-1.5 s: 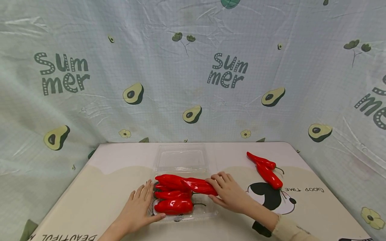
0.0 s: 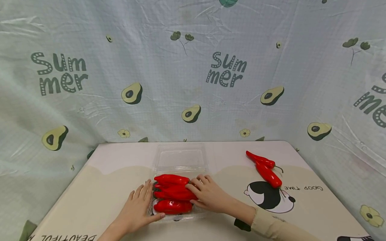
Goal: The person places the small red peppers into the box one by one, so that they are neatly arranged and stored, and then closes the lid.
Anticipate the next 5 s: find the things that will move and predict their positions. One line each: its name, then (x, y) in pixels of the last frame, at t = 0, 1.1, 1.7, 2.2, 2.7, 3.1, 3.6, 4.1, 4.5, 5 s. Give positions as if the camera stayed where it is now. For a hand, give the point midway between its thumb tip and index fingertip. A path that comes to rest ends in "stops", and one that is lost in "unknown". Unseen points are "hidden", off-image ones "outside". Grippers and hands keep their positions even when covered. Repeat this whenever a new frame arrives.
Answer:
right hand: (185, 195) (177, 195) (176, 195) (180, 194) (193, 191) (207, 186) (225, 182) (246, 176) (258, 175) (265, 176)

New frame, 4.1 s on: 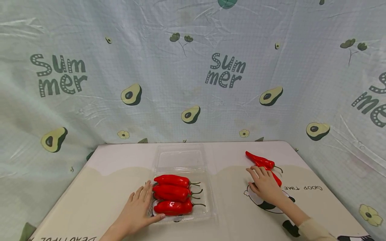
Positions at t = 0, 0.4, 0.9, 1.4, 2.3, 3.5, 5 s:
red pepper: (273, 177) (262, 171) (265, 174) (265, 174) (266, 174) (260, 175) (240, 178)
right hand: (245, 177) (258, 175) (265, 176) (267, 177) (266, 179) (263, 179) (242, 181)

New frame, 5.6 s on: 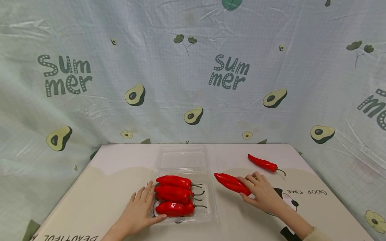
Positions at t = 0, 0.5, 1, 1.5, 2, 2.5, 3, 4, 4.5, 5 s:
red pepper: (233, 183) (224, 189) (213, 195) (200, 198) (188, 201) (179, 203) (174, 207) stops
right hand: (236, 187) (227, 191) (217, 197) (205, 200) (193, 202) (184, 203) (180, 209) (178, 209) (178, 209) (186, 204)

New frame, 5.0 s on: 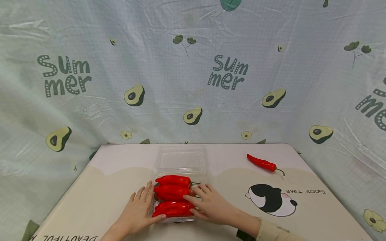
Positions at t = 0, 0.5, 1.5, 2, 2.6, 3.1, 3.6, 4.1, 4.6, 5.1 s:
right hand: (185, 204) (195, 200) (231, 177) (246, 170) (259, 166) (264, 163) (265, 165) stops

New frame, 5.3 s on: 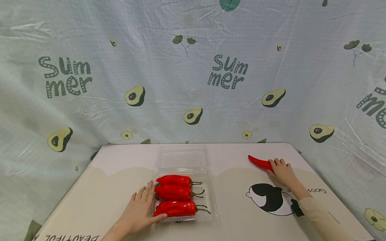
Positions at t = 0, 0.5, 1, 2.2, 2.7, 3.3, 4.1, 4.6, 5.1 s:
red pepper: (262, 164) (261, 165) (258, 166) (239, 165) (229, 168) (216, 173) (198, 186) (187, 193) (179, 196)
right hand: (266, 166) (265, 168) (262, 168) (241, 168) (233, 171) (220, 176) (202, 187) (193, 194) (185, 198)

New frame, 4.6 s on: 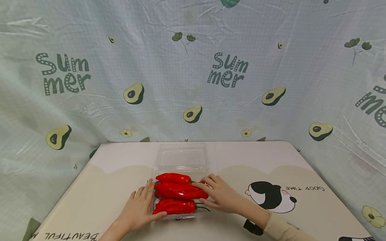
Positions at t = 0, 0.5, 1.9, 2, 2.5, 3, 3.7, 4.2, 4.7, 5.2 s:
red pepper: (187, 191) (178, 195) (171, 195) stops
left hand: (158, 197) (158, 197) (158, 197) (158, 197) (158, 197) (158, 197) (155, 187) (147, 166) (138, 150) (142, 152)
right hand: (193, 192) (185, 197) (176, 197) (176, 196) (175, 196) (181, 198) (203, 174) (209, 165) (210, 155) (213, 152)

